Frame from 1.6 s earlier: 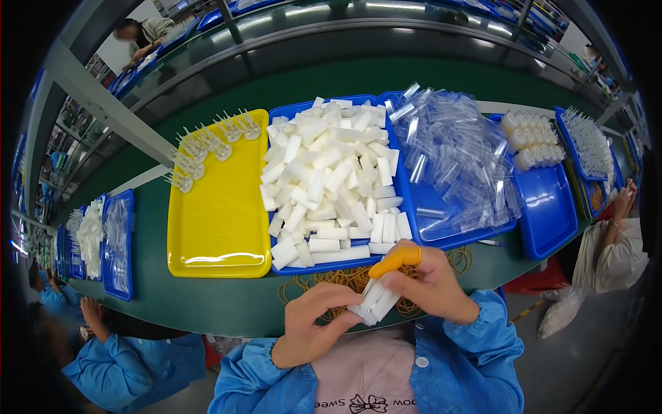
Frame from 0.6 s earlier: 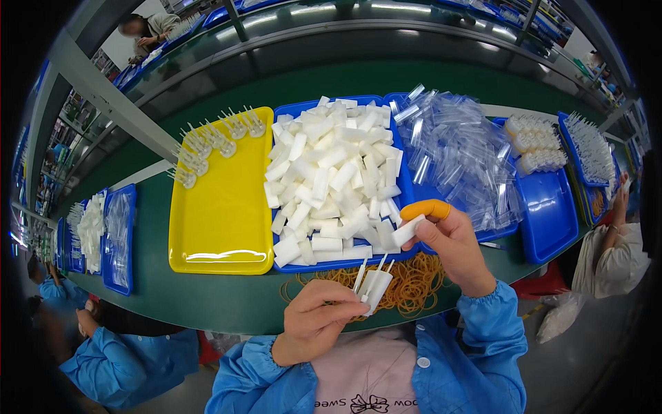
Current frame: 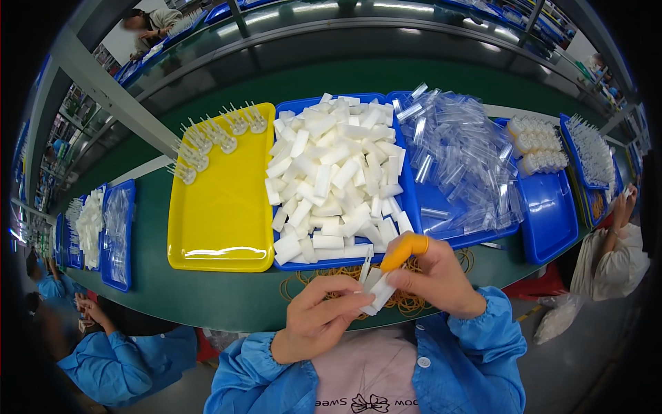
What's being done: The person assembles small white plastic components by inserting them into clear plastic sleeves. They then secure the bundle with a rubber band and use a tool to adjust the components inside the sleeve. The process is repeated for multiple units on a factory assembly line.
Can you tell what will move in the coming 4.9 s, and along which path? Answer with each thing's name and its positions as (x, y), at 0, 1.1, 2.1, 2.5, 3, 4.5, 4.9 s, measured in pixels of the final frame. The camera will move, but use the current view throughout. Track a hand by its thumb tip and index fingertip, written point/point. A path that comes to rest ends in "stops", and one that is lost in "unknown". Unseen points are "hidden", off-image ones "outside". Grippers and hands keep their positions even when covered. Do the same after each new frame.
white pronged plastic holder: (372, 291) (373, 284) (358, 284) (345, 284) (365, 296) (372, 293) (373, 297)
white foam wedge: hidden hidden hidden (365, 216) (382, 258) hidden hidden
left hand: (360, 309)/(367, 297) (356, 302)/(362, 295) (339, 302)/(341, 292) (333, 307)/(339, 300) (352, 325)/(363, 317) (356, 309)/(358, 273) (355, 312)/(360, 278)
right hand: (387, 278)/(387, 267) (404, 216)/(392, 198) (373, 249)/(366, 233) (374, 224)/(372, 207) (381, 245)/(379, 244) (433, 258)/(430, 221) (427, 265)/(425, 228)

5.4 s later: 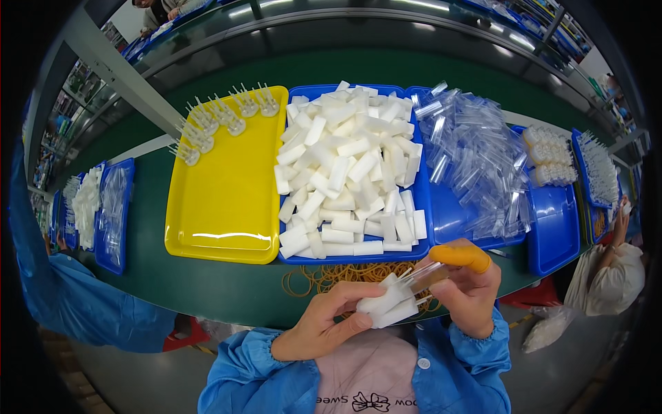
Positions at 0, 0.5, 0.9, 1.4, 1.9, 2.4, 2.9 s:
white pronged plastic holder: (387, 302) (379, 293) (373, 274) (378, 284) (378, 280) (366, 260) (359, 262)
clear plastic sleeve: (422, 275) (423, 273) (424, 273) (408, 282) (388, 289) (372, 269) (366, 272)
left hand: (368, 321)/(380, 287) (356, 301)/(356, 269) (357, 295)/(348, 256) (361, 301)/(356, 270) (364, 299)/(359, 270) (350, 279)/(343, 252) (339, 284)/(333, 254)
right hand: (429, 288)/(433, 253) (433, 284)/(438, 248) (433, 281)/(439, 253) (420, 292)/(424, 269) (402, 294)/(410, 271) (436, 230)/(452, 185) (444, 205)/(445, 179)

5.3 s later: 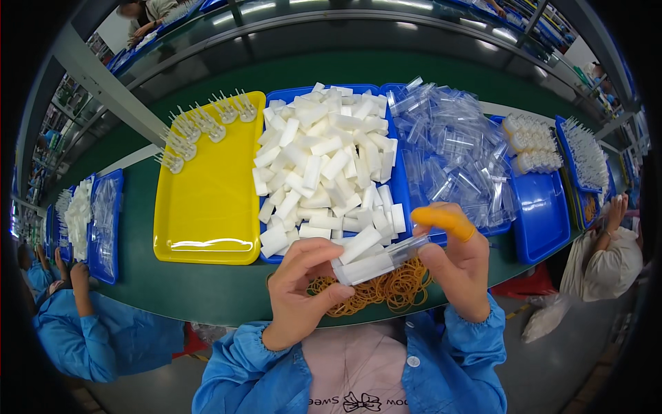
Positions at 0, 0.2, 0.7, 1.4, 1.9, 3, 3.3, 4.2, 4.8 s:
white pronged plastic holder: (360, 259) (359, 265) (370, 283) (349, 257) (367, 268) (382, 280) (381, 278) (364, 268) (367, 265)
clear plastic sleeve: (400, 252) (397, 260) (382, 291) hidden hidden hidden hidden hidden hidden
clear plastic sleeve: hidden hidden hidden (435, 205) (450, 257) (412, 264) (410, 270) (404, 272) (375, 275)
left hand: (355, 293)/(340, 249) (348, 295)/(340, 248) (358, 312)/(347, 272) (334, 281)/(322, 241) (355, 301)/(347, 258) (369, 309)/(381, 276) (370, 307)/(385, 277) (353, 298)/(343, 252) (349, 290)/(345, 255)
right hand: (417, 253)/(418, 233) (414, 262)/(421, 241) (395, 296)/(403, 277) (436, 218)/(435, 197) (460, 256)/(455, 245) (423, 244)/(421, 244) (422, 245)/(421, 247) (419, 278)/(430, 258) (425, 224)/(427, 202)

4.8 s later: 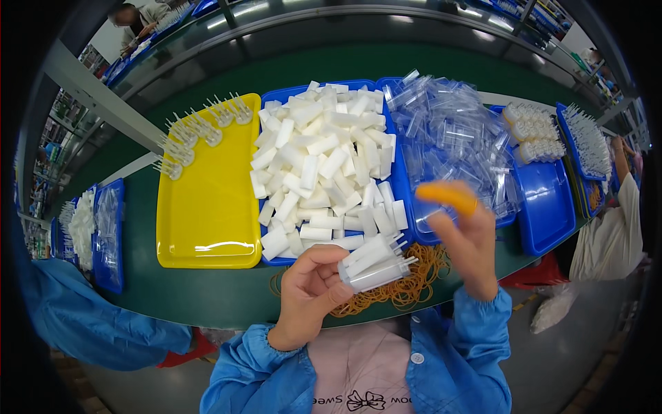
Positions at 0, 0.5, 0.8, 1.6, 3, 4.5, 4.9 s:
white pronged plastic holder: (369, 265) (362, 263) (367, 269) (379, 275) (377, 286) (373, 272) (381, 275)
clear plastic sleeve: hidden (444, 204) (474, 238) (405, 262) (388, 295) hidden hidden
clear plastic sleeve: hidden hidden hidden hidden hidden (423, 241) (407, 255)
left hand: (351, 291)/(346, 256) (347, 289)/(336, 254) (358, 300)/(341, 270) (369, 302)/(367, 264) (365, 314)/(355, 276) (362, 303)/(345, 274) (373, 304)/(371, 267)
right hand: (427, 221)/(428, 198) (452, 196)/(457, 167) (482, 226)/(476, 200) (424, 242)/(417, 237) (403, 298)/(416, 280) (448, 220)/(443, 183) (431, 236)/(427, 200)

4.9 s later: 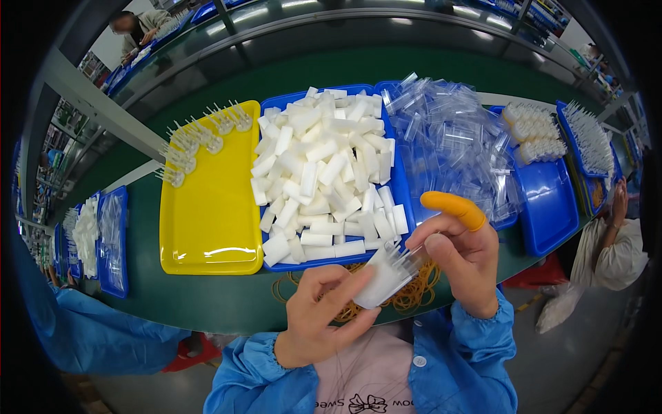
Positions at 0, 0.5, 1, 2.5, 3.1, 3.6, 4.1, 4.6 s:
white pronged plastic holder: (380, 279) (385, 285) (389, 306) (321, 295) (330, 302) (376, 347) (348, 326) (322, 303)
clear plastic sleeve: (404, 260) (393, 282) hidden hidden hidden hidden hidden hidden
orange rubber band: hidden hidden hidden hidden hidden (402, 320) (365, 331) (325, 307)
left hand: (372, 308)/(369, 272) (368, 315)/(381, 281) (374, 311)/(416, 284) (319, 283)/(348, 263) (338, 311)/(360, 266) (385, 369)/(399, 343) (368, 341)/(367, 319) (318, 319)/(330, 277)
right hand: (429, 241)/(424, 205) (419, 268)/(407, 238) (412, 287)/(411, 236) (466, 257)/(471, 253) (509, 252)/(503, 249) (407, 316)/(408, 307) (390, 354)/(383, 341) (383, 354)/(388, 342)

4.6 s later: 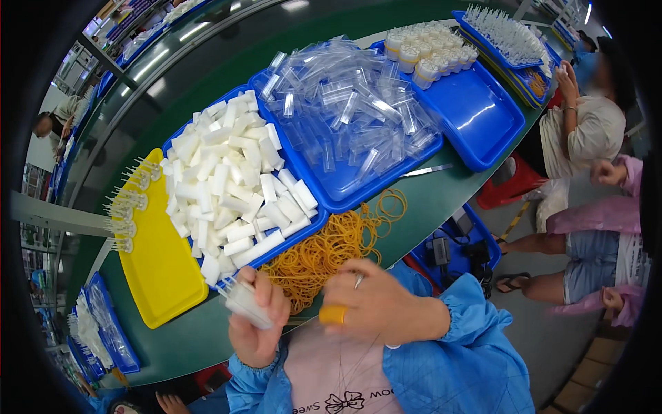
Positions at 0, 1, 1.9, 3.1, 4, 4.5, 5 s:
white pronged plastic holder: (247, 303) (261, 291) (309, 293) (310, 298) (308, 299) stops
orange rubber band: (251, 306) (264, 295) (303, 300) (308, 308) (309, 312) (306, 317) (307, 317)
thin metal tool: (426, 171) (422, 170) (379, 239) (366, 224) (346, 233) (332, 241) (354, 230)
left hand: (243, 320)/(250, 277) (235, 291)/(260, 247) (315, 315)/(309, 262) (294, 305)/(319, 269) (322, 314)/(322, 265) (323, 325)/(317, 273) (312, 322)/(320, 274)
right hand: (337, 334)/(336, 320) (431, 184)/(434, 174) (365, 249)/(354, 246) (349, 241)/(337, 235) (330, 248)/(323, 248) (313, 270)/(309, 269) (333, 247)/(325, 247)

